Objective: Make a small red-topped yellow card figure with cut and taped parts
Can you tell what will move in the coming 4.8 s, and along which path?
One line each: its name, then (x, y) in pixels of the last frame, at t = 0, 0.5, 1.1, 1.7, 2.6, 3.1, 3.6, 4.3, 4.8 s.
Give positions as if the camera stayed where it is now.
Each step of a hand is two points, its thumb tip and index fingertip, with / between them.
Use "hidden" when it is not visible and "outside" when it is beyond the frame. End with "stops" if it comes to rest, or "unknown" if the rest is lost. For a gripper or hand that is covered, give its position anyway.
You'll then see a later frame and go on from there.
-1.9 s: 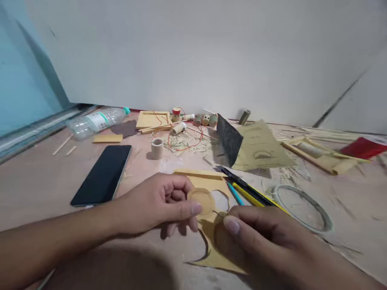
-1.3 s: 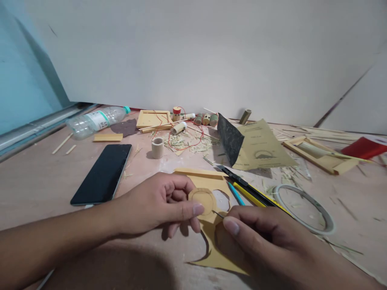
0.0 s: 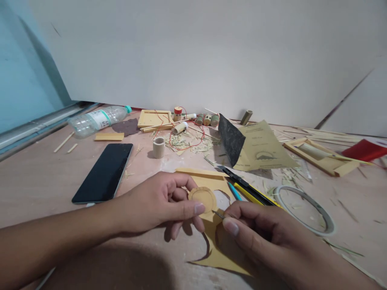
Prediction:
yellow card disc: (203, 201) (197, 194) (200, 199) (200, 197) (204, 207) (202, 202) stops
small thread snips: (222, 216) (222, 214) (221, 211) (227, 211) (238, 211) (234, 209) (225, 214) stops
left hand: (210, 205)/(197, 205) (208, 196)/(195, 195) (212, 205)/(198, 206) (214, 205)/(197, 201) (217, 224)/(197, 217) (211, 211)/(197, 215) (211, 212)/(195, 215) (209, 210)/(194, 214) (210, 210)/(196, 210)
right hand: (215, 215)/(227, 243) (216, 221)/(225, 242) (215, 212)/(222, 237) (223, 210)/(229, 233) (211, 216)/(216, 221) (230, 198)/(232, 234) (217, 215)/(245, 253) (219, 218)/(239, 254) (215, 218)/(236, 254)

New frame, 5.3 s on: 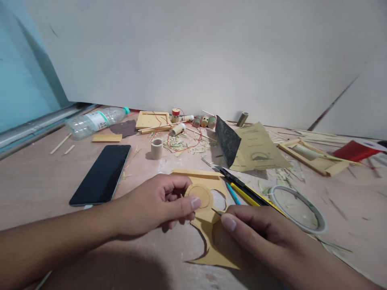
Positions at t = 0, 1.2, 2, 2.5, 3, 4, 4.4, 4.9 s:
left hand: (208, 206)/(195, 208) (208, 218)/(188, 215) (210, 206)/(197, 213) (211, 206)/(197, 215) (210, 206)/(197, 216) (213, 202)/(197, 208) (212, 205)/(195, 209) (209, 201)/(197, 207)
right hand: (213, 214)/(234, 250) (212, 214)/(235, 250) (213, 214)/(225, 247) (213, 214)/(226, 250) (212, 214)/(229, 250) (211, 213)/(220, 247) (212, 213)/(223, 248) (214, 214)/(229, 246)

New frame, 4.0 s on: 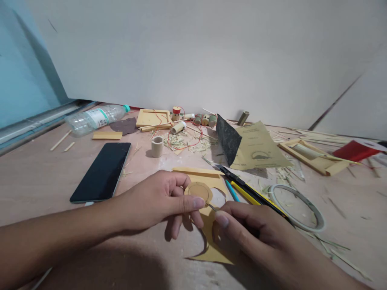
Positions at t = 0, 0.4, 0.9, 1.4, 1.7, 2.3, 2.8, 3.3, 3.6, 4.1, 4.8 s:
yellow card disc: (198, 194) (198, 194) (197, 192) (195, 187) (194, 185) (207, 216) (219, 203) (251, 220) (238, 215) (246, 249) (228, 229)
small thread snips: (216, 209) (215, 210) (219, 212) (238, 209) (249, 207) (270, 232) hidden hidden hidden hidden hidden
short notched bamboo tube: (157, 147) (157, 147) (157, 147) (157, 147) (157, 147) (157, 147) (163, 167) (173, 202) (191, 223) (207, 248) (207, 250)
left hand: (213, 200)/(197, 206) (212, 202)/(195, 207) (209, 199)/(197, 205) (199, 190)/(195, 199) (192, 179)/(192, 196) (209, 211)/(198, 224) (162, 145)/(169, 136) (177, 205)/(168, 172) (201, 239)/(184, 203) (229, 262)/(194, 222) (225, 264)/(183, 252)
right hand: (211, 211)/(220, 244) (212, 210)/(223, 245) (214, 211)/(228, 243) unknown

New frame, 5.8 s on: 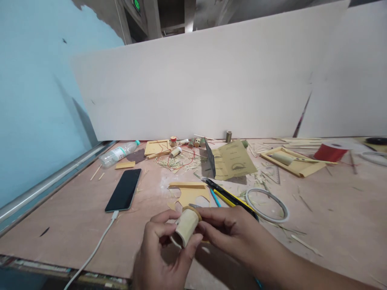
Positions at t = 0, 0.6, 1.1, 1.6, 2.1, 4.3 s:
yellow card disc: (193, 213) (196, 218) (197, 224) (200, 224) hidden (191, 217)
short notched bamboo tube: (185, 228) (186, 222) (188, 221) (192, 224) (200, 230) (202, 233)
left hand: (192, 231)/(175, 230) (184, 224)/(175, 209) (179, 227)/(175, 212) (188, 233)/(187, 215) (191, 239)/(199, 220) (189, 233)/(175, 205)
right hand: (192, 225)/(183, 234) (192, 220)/(183, 229) (195, 219)/(188, 233) (195, 216)/(197, 240) (195, 236)/(201, 236) (213, 249)/(192, 216)

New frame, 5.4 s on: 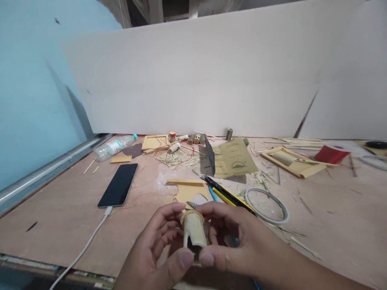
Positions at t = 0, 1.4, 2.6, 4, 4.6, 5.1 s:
yellow card disc: (192, 216) (198, 225) hidden (186, 221) (187, 235) (184, 251)
short notched bamboo tube: (195, 234) (192, 245) (202, 216) (193, 246) (193, 260) hidden
left hand: (189, 244)/(183, 207) (185, 240)/(191, 225) (174, 214)/(176, 207) (184, 230)/(186, 217) (177, 244)/(185, 225) (182, 259)/(185, 234)
right hand: (195, 273)/(188, 223) (199, 224)/(191, 246) (202, 210)/(199, 223) (196, 261)/(184, 227) (206, 251)/(179, 239) (190, 274)/(179, 253)

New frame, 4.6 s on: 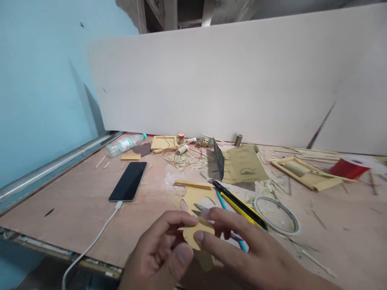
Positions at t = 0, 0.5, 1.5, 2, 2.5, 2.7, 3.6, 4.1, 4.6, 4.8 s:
yellow card disc: (198, 234) (197, 247) (188, 261) (163, 197) (171, 195) (169, 198) (171, 198) (171, 200) stops
short notched bamboo tube: (204, 258) hidden hidden (166, 211) (169, 206) (168, 210) stops
yellow card sheet with cutouts: (194, 201) (194, 201) (194, 201) (194, 201) (194, 185) stops
left hand: (191, 239)/(196, 223) (197, 254)/(198, 232) (188, 283)/(197, 246) (165, 203)/(168, 191) (170, 201)/(176, 198) (169, 205)/(178, 204) (174, 202)/(185, 195) (171, 196)/(184, 196) (167, 205)/(179, 192) (166, 206)/(176, 192)
right hand: (214, 252)/(191, 236) (202, 271)/(191, 249) (214, 270)/(189, 275) outside/(185, 245) (191, 194)/(181, 191) (178, 194)/(170, 194) (177, 202)/(173, 203) stops

